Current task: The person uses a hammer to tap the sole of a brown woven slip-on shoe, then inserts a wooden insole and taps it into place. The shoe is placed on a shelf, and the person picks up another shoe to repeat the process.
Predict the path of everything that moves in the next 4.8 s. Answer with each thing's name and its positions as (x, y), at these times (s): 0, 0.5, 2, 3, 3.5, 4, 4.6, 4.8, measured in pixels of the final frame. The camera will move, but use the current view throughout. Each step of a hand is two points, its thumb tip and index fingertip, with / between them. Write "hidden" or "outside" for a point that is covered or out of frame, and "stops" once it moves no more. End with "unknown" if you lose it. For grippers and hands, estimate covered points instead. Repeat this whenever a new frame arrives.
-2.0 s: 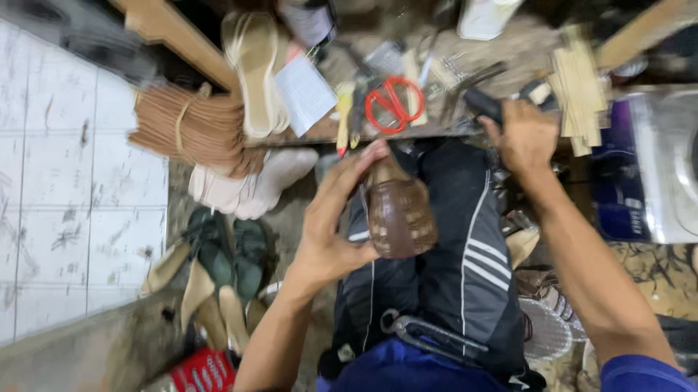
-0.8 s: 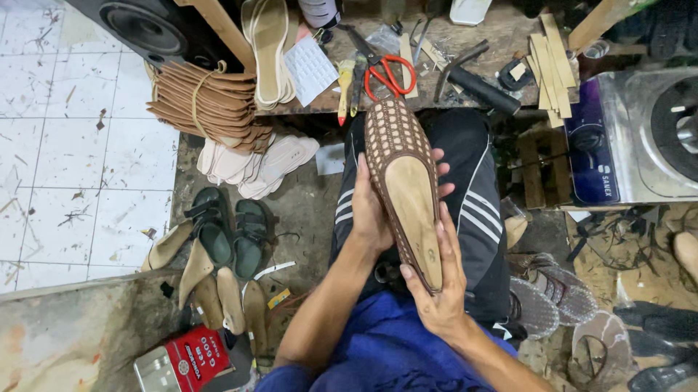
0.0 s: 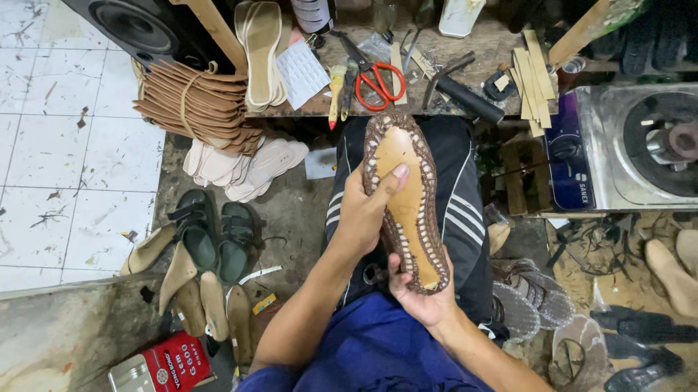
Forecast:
brown woven shoe on a wooden last: (406, 199) (407, 200) (398, 136) (409, 129) (398, 125) (398, 125) (405, 125) (408, 126)
thin beige insole strip: hidden hidden (571, 33) (410, 119) (400, 126) (396, 126) (401, 124) (401, 124)
left hand: (400, 170)/(402, 155) (395, 176)/(397, 157) (354, 128)/(341, 115) (347, 117)/(359, 106) (355, 120)/(353, 112) (362, 122)/(352, 108) stops
right hand: (439, 238)/(408, 230) (436, 237)/(406, 231) (575, 55)/(578, 53) (461, 118)/(462, 115) (444, 121)/(444, 120) (443, 122)/(442, 119) (477, 88)/(476, 93) (463, 87)/(473, 73)

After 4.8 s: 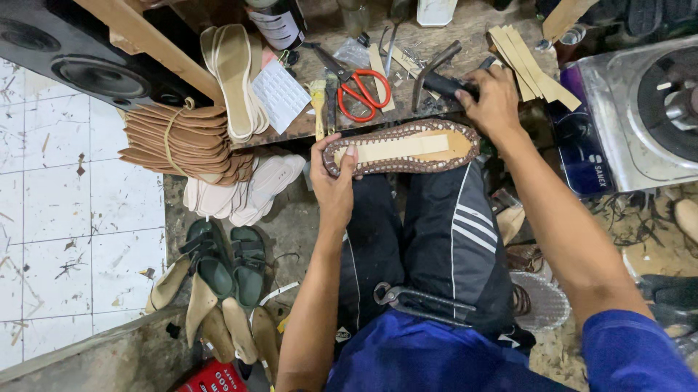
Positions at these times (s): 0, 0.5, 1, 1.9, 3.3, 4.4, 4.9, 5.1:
brown woven shoe on a wooden last: (401, 149) (395, 149) (399, 152) (399, 156) (393, 155) (406, 152) (404, 153) (387, 169)
black-handled cobbler's hammer: (449, 85) (485, 67) (453, 222) (505, 266) (481, 183) (404, 198) (393, 190) (482, 137)
thin beige insole strip: (394, 148) (392, 148) (395, 151) (392, 155) (387, 153) (402, 151) (397, 151) (389, 181)
left hand: (352, 151)/(339, 137) (351, 150)/(338, 137) (351, 150)/(339, 138) (360, 159)/(336, 147) (354, 157)/(333, 145) (318, 155)/(343, 145) (315, 154)/(337, 143) (308, 160)/(328, 158)
right hand: (455, 91)/(464, 74) (470, 95)/(488, 86) (420, 223)/(423, 190) (458, 249)/(468, 228) (456, 207)/(467, 199) (378, 217)/(392, 200) (382, 209)/(394, 199) (456, 160)/(458, 163)

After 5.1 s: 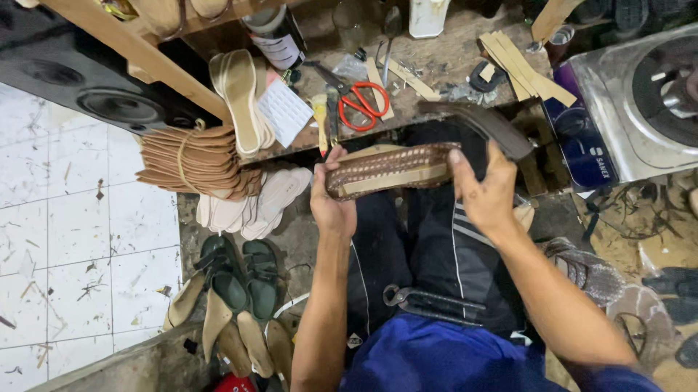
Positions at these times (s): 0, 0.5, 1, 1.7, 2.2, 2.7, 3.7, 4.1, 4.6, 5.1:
brown woven shoe on a wooden last: (390, 170) (404, 181) (403, 188) (401, 234) (405, 241) (408, 235) (436, 225) (441, 226) (424, 227) (416, 61)
black-handled cobbler's hammer: (480, 133) (459, 88) (465, 95) stops
thin beige insole strip: (393, 181) hidden hidden hidden hidden hidden (442, 268) (449, 267) (430, 256) hidden
left hand: (315, 167)/(334, 164) (322, 175)/(337, 149) (319, 174)/(348, 165) (420, 268)/(361, 218) (363, 244)/(402, 224) (345, 200)/(408, 183) (444, 235)/(433, 211) (451, 236)/(436, 208) (381, 191)/(407, 172) (379, 194)/(386, 175)
right hand: (455, 156)/(458, 158) (467, 103)/(478, 89) (444, 208)/(432, 155) (421, 314)/(434, 232) (410, 316)/(435, 267) (423, 310)/(443, 273) (461, 246)/(435, 251) (462, 244)/(438, 251) (462, 241)/(431, 240) (428, 110)/(419, 78)

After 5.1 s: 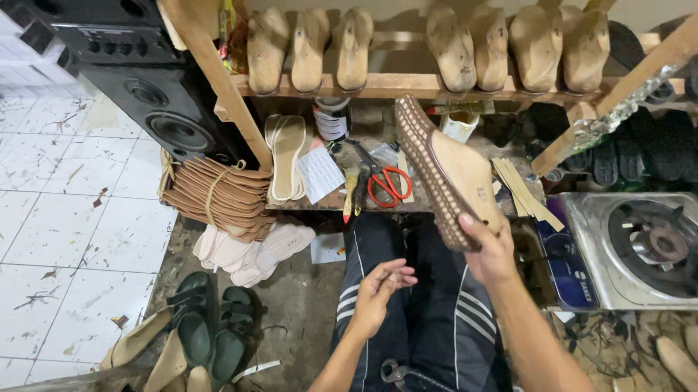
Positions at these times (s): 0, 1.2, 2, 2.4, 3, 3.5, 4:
brown woven shoe on a wooden last: (449, 176) (422, 47) (396, 41) (401, 47) (401, 47) (401, 47) hidden
wooden shoe last: (353, 49) (353, 49) (353, 49) (353, 49) (351, 25) (438, 252) (419, 280)
left hand: (394, 277)/(403, 262) (405, 269)/(414, 255) (401, 270)/(410, 253) (342, 74)/(334, 56) (367, 32)/(340, 2) (404, 281)/(435, 229) (479, 296)/(486, 260)
right hand: (464, 219)/(457, 192) (460, 63)/(434, 45) (391, 63)/(433, 24) (457, 251)/(451, 240) (466, 251)/(459, 246) (481, 256)/(474, 246) (470, 293)/(478, 276)

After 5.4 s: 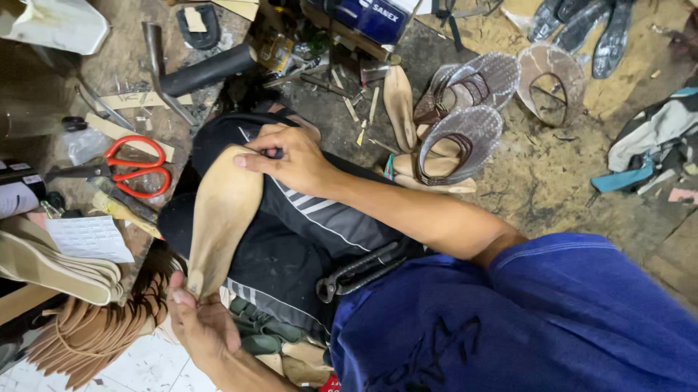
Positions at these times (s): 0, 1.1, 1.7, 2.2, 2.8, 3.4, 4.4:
brown woven shoe upper: (462, 142) (477, 138) (523, 54) (440, 118) (318, 192) (259, 200) (215, 199)
left hand: (176, 293)/(179, 273) (200, 338)/(183, 322) (228, 335)/(189, 345) (370, 188)/(343, 157) (298, 290)/(296, 277) (231, 320)/(189, 319) (211, 289)/(187, 279)
right hand: (240, 163)/(245, 152) (473, 84)/(470, 82) (493, 49)/(502, 47) (411, 183)/(409, 164) (395, 102)/(388, 80) (349, 71)/(356, 69) (249, 121)/(262, 117)

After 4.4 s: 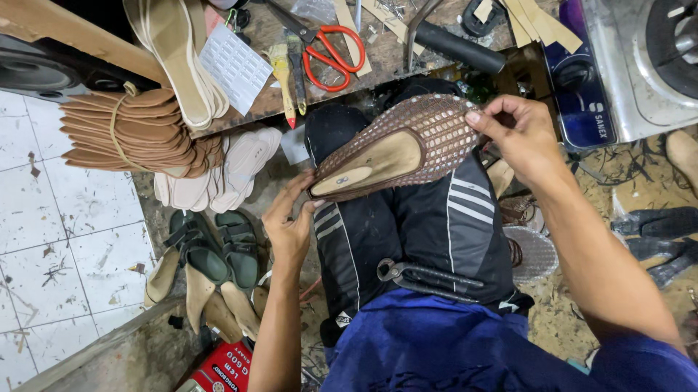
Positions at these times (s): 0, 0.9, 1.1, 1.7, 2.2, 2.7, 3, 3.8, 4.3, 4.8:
wooden shoe last: (382, 161) (432, 173) (433, 174) (437, 175) (439, 175) (448, 175) (416, 181) (404, 184) (389, 199) (352, 191)
brown woven shoe upper: (409, 147) (431, 162) (428, 161) (426, 164) (429, 164) (428, 166) (424, 166) (428, 169) (409, 194) (358, 186)
left hand: (314, 201)/(309, 178) (370, 219)/(359, 186) (370, 225)/(361, 193) (377, 231)/(360, 197) (382, 230)/(364, 197) (388, 237)/(367, 200) (357, 233)/(343, 199) (346, 222)/(334, 193) (479, 214)/(490, 173) (348, 170)/(320, 128)
right hand: (470, 119)/(480, 125) (515, 140)/(515, 142) (517, 135)/(519, 139) (510, 131)/(511, 136) (511, 133)/(513, 139) (509, 129)/(511, 137) (512, 134)/(513, 142) (498, 142)/(500, 147) (505, 165)/(506, 175) (426, 283)/(427, 272)

